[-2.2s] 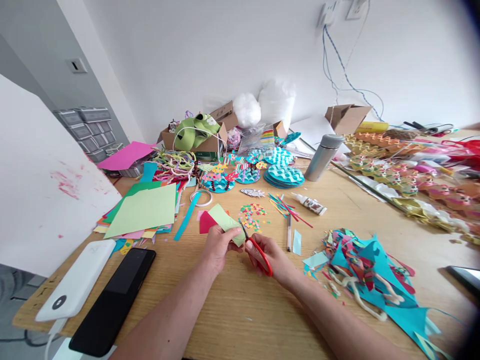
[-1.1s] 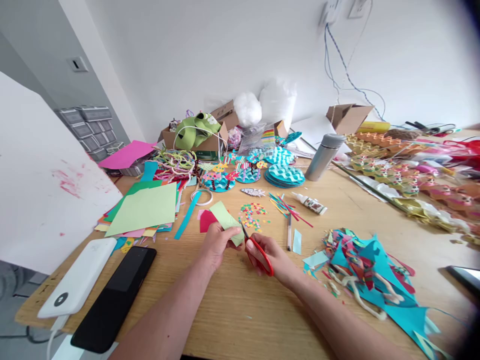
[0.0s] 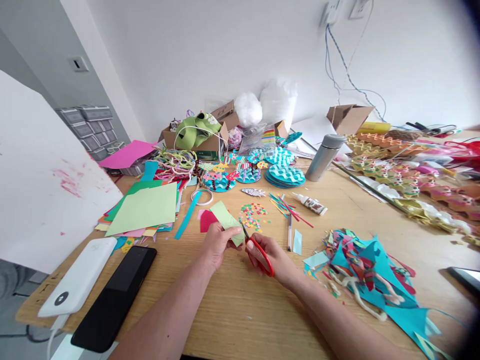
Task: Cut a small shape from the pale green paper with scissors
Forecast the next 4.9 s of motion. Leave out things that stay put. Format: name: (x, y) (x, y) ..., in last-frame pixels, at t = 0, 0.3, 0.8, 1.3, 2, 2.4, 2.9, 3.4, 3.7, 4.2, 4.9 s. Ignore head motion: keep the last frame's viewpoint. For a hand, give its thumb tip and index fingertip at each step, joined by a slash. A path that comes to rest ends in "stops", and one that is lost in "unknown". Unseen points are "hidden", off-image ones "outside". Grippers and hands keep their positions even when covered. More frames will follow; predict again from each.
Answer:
pale green paper strip: (227, 222) (227, 222) (227, 222) (228, 222) (227, 222) (227, 222) (226, 222) (254, 239) (251, 226) (243, 214) (246, 219)
red-handled scissors: (254, 247) (254, 247) (255, 247) (255, 247) (256, 248) (256, 248) (258, 246) (287, 225) (288, 225) (257, 252) (256, 252)
left hand: (244, 228)/(242, 232) (244, 229)/(241, 232) (244, 227)/(242, 231) (245, 227)/(241, 232) (243, 228)/(240, 234) (243, 228)/(240, 234) (243, 229)/(241, 232) (250, 252)/(248, 250) (243, 232)/(242, 231) (236, 221)/(237, 223) (239, 225)/(239, 226)
right hand: (243, 243)/(249, 253) (243, 243)/(250, 253) (243, 243)/(251, 253) (245, 243)/(249, 254) (242, 246)/(254, 254) (241, 248)/(255, 255) (244, 241)/(257, 250) (268, 223)/(274, 224) (276, 218)/(277, 225) (239, 251)/(257, 257) (240, 254)/(256, 259)

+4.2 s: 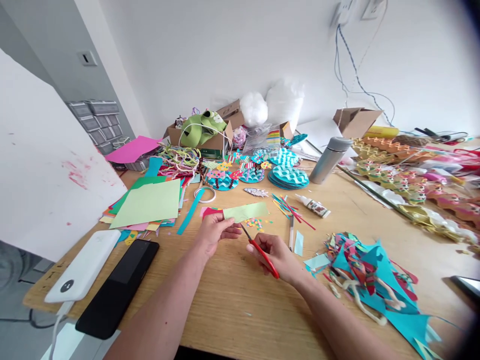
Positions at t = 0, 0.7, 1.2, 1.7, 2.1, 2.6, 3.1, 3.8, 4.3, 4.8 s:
pale green paper strip: (245, 212) (248, 217) (248, 219) (250, 222) (252, 223) (249, 220) (240, 223) (232, 219) stops
left hand: (239, 219)/(239, 221) (241, 223)/(241, 225) (240, 224)/(240, 223) (238, 221)/(236, 221) (241, 222)/(238, 223) (238, 220)/(236, 219) (250, 238)/(249, 235) (245, 227)/(245, 225) stops

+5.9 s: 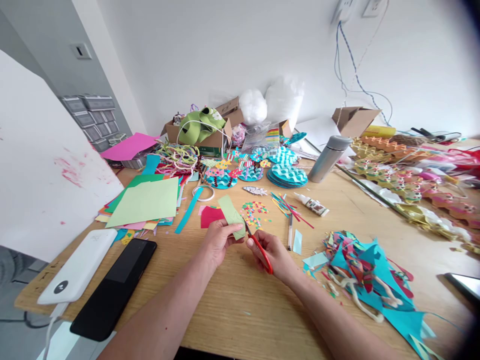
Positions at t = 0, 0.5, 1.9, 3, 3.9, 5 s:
pale green paper strip: (232, 217) (232, 216) (232, 216) (235, 214) (233, 216) (247, 209)

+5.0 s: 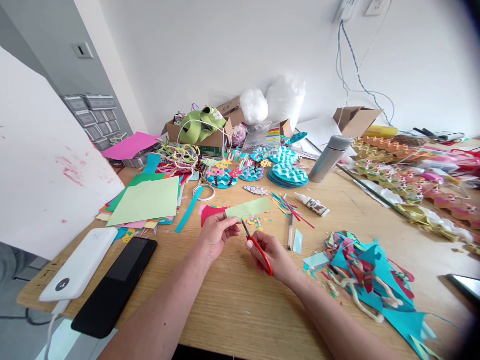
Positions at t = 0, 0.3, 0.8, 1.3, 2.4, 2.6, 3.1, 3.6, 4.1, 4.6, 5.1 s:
pale green paper strip: (247, 209) (248, 212) (248, 219) (248, 217) (249, 221) (249, 221) (249, 221) (249, 222) (242, 212) (233, 216) (232, 216)
right hand: (241, 244)/(253, 251) (241, 245)/(252, 253) (239, 250)/(252, 256) (240, 248)/(253, 256) (240, 249)/(253, 258) (239, 250)/(254, 258) (239, 251)/(254, 258) (239, 250)/(254, 257) (244, 243)/(254, 254) (248, 240)/(254, 257) (250, 239)/(251, 258)

